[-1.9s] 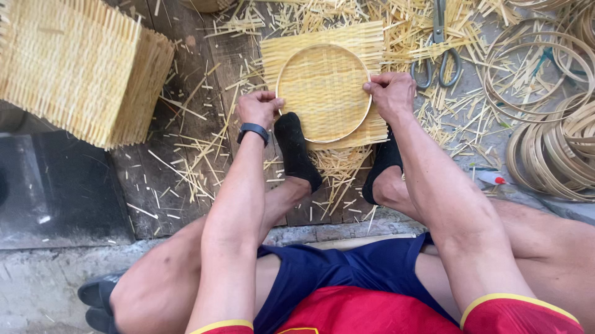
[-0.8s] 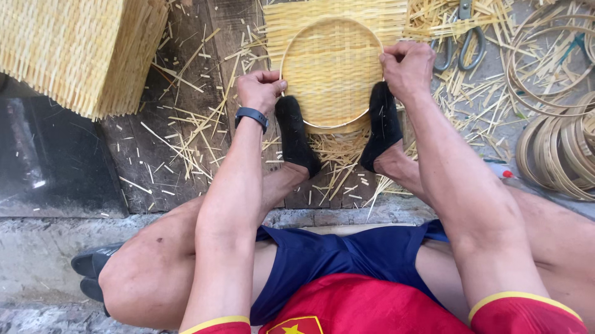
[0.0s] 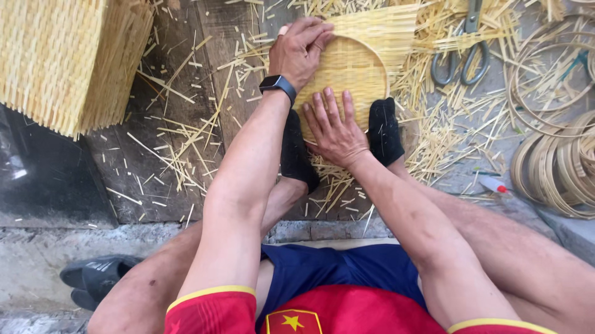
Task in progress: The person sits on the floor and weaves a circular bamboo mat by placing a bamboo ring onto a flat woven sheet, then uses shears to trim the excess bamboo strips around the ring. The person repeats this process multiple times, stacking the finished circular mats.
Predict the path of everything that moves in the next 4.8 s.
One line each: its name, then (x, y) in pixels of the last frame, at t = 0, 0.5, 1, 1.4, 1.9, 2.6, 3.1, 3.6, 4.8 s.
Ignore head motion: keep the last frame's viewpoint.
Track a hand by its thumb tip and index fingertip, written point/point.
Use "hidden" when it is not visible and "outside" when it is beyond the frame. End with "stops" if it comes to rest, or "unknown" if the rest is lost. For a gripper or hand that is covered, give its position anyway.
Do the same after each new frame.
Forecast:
woven bamboo sheet: (342, 76) (342, 75) (335, 97) (332, 94) (319, 89) (305, 65) (335, 107) stops
thin bamboo ring: (337, 85) (333, 88) (335, 96) (333, 92) (322, 89) (311, 66) hidden hidden hidden
round wooden mold with handle: hidden hidden hidden hidden hidden (303, 67) (333, 107) (338, 107) (339, 111)
large metal shears: (469, 33) (469, 33) (469, 33) (469, 33) (469, 33) (462, 48) (458, 56) (470, 78) (401, 106)
left hand: (330, 36)/(329, 27) (330, 30)/(329, 25) (332, 34)/(327, 38) (330, 31)/(320, 46) (302, 17)/(292, 28) (312, 36)/(292, 26) (300, 140)/(305, 124) (363, 122)/(324, 80) (365, 123)/(323, 80)
right hand: (306, 141)/(308, 104) (310, 140)/(307, 103) (350, 36)/(347, 37) (364, 32)/(361, 60) (320, 10)/(327, 32) (419, 18)/(430, 28) (435, 102)/(454, 90) (437, 108)/(441, 109) (403, 126)/(429, 111)

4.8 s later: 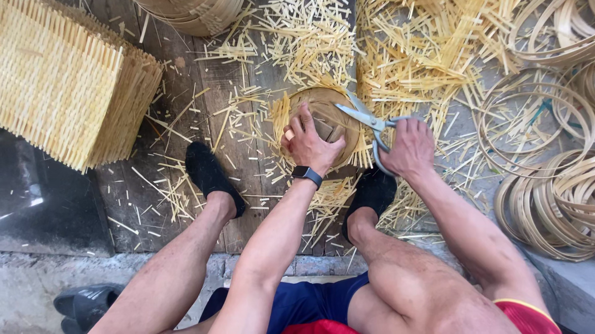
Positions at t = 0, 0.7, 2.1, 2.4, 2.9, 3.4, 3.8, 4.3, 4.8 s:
woven bamboo sheet: (318, 128) (319, 129) (317, 135) (321, 133) (318, 133) (315, 134) (318, 134) (324, 139) hidden
thin bamboo ring: hidden (320, 130) (319, 136) (323, 134) (320, 134) (318, 136) (319, 135) (324, 139) (317, 142)
round wooden mold with handle: (320, 128) (320, 129) (318, 136) (322, 134) (319, 134) (316, 136) (318, 135) (324, 140) (316, 143)
large metal shears: (377, 124) (383, 110) (384, 105) (367, 99) (376, 104) (378, 108) (377, 105) (365, 104) (442, 75)
left hand: (342, 139)/(302, 100) (332, 156)/(324, 101) (321, 161)/(332, 112) (343, 150)/(311, 113) (327, 167)/(330, 126) (338, 144)/(303, 101) (327, 161)/(332, 113) (311, 163)/(349, 128) (312, 112)/(300, 92)
right hand: (380, 142)/(403, 130) (389, 120)/(409, 111) (394, 111)/(408, 108) (382, 118)/(402, 101) (394, 103)/(408, 106) (393, 112)/(407, 107) (394, 108)/(405, 103) (385, 119)/(409, 104) (418, 111)/(456, 92)

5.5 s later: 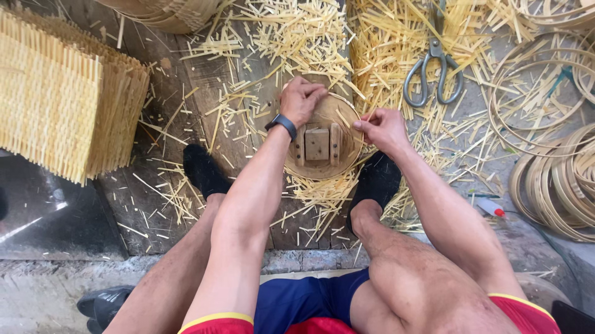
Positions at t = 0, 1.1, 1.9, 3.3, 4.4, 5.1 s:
woven bamboo sheet: hidden hidden (328, 92) outside outside outside
thin bamboo ring: (319, 135) (315, 117) (329, 95) outside outside outside
round wooden mold with handle: (319, 136) (315, 117) (332, 112) (429, 92) (428, 84) (429, 87)
left hand: (324, 88)/(319, 82) (289, 139)/(292, 140) (298, 120)/(298, 100) (228, 41)/(249, 11) outside outside
right hand: (357, 123)/(363, 123) (350, 134)/(352, 137) (335, 118)/(333, 102) (413, 95)/(472, 67) (411, 91)/(473, 59) (412, 91)/(478, 59)

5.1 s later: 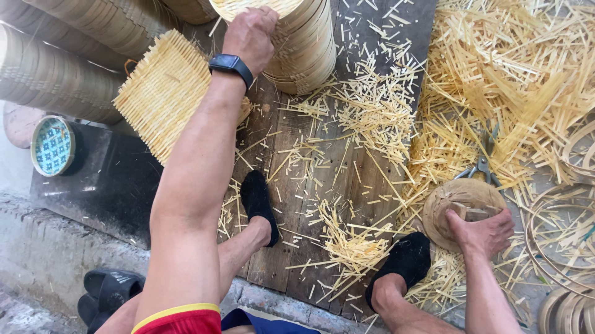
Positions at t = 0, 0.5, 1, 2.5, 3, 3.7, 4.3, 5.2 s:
round wooden mold with handle: (464, 215) (377, 189) (368, 196) hidden hidden hidden hidden hidden
woven bamboo sheet: (167, 95) (167, 95) (180, 116) (376, 195) (370, 187) (365, 194) stops
thin bamboo ring: hidden hidden hidden hidden hidden (582, 260) (398, 210) (366, 196)
left hand: (255, 23)/(269, 22) (342, 171)/(341, 164) (200, 128)/(192, 110) (355, 217)/(347, 194) (330, 188)/(326, 179) (309, 155)/(281, 134) (345, 161)/(362, 172) (324, 180)/(321, 173)
right hand: (449, 213)/(509, 208) (426, 192)/(404, 184) (407, 211)/(400, 213) (410, 214)/(414, 209) (428, 210)/(434, 206) (542, 271)/(547, 271) (488, 226)/(511, 206) (411, 203)/(418, 194)

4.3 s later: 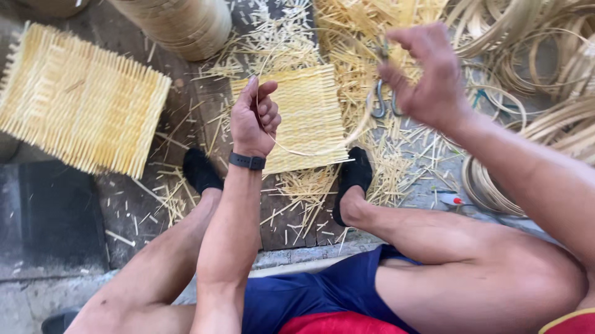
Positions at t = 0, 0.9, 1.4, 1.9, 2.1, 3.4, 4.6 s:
woven bamboo sheet: (290, 119) (290, 119) (290, 119) (290, 119) (290, 119) (295, 131) (297, 109)
thin bamboo ring: (312, 97) (295, 124) (295, 129) (299, 132) (297, 132) (295, 130) (295, 111)
left hand: (252, 78)/(272, 85) (249, 123)/(245, 119) (258, 136)/(253, 131) (261, 138)/(255, 135) (258, 137)/(254, 136) (285, 87)/(286, 91) (295, 104)/(281, 95)
right hand: (378, 64)/(389, 40) (334, 114)/(337, 105) (331, 118)/(335, 112) (333, 118)/(336, 113) (332, 119)/(337, 114) (300, 89)/(300, 90) (418, 103)/(430, 106)

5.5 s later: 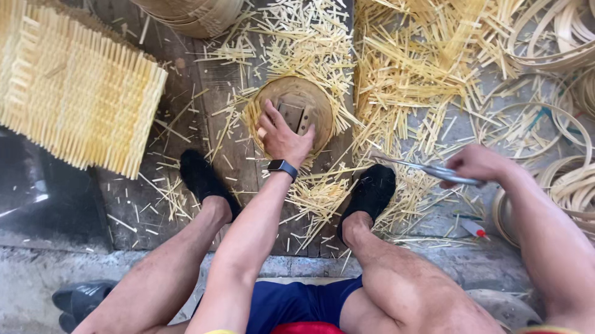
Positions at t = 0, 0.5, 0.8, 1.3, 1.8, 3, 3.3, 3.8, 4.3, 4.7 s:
round wooden mold with handle: (294, 117) (301, 129) (312, 131) (314, 135) stops
large metal shears: (435, 171) (414, 70) (373, 123) (364, 114) (368, 113) (364, 110) (356, 107) (361, 109) (367, 111) (369, 110)
woven bamboo sheet: (296, 119) (303, 129) (312, 131) (314, 135) stops
left hand: (312, 127)/(264, 99) (321, 139)/(280, 103) (330, 146)/(301, 103) (328, 154)/(310, 105) (327, 165)/(311, 109) (329, 161)/(325, 121) (324, 167)/(333, 130) (333, 145)/(303, 110) (327, 160)/(323, 116) (330, 148)/(295, 104)
right hand: (447, 185)/(448, 178) (407, 92)/(425, 102) (374, 144)/(396, 125) (383, 124)/(398, 115) (380, 117)/(399, 116) (383, 116)/(394, 111) (383, 112)/(391, 105) (385, 101)/(395, 104) (387, 111)/(401, 112) (390, 109)/(400, 110)

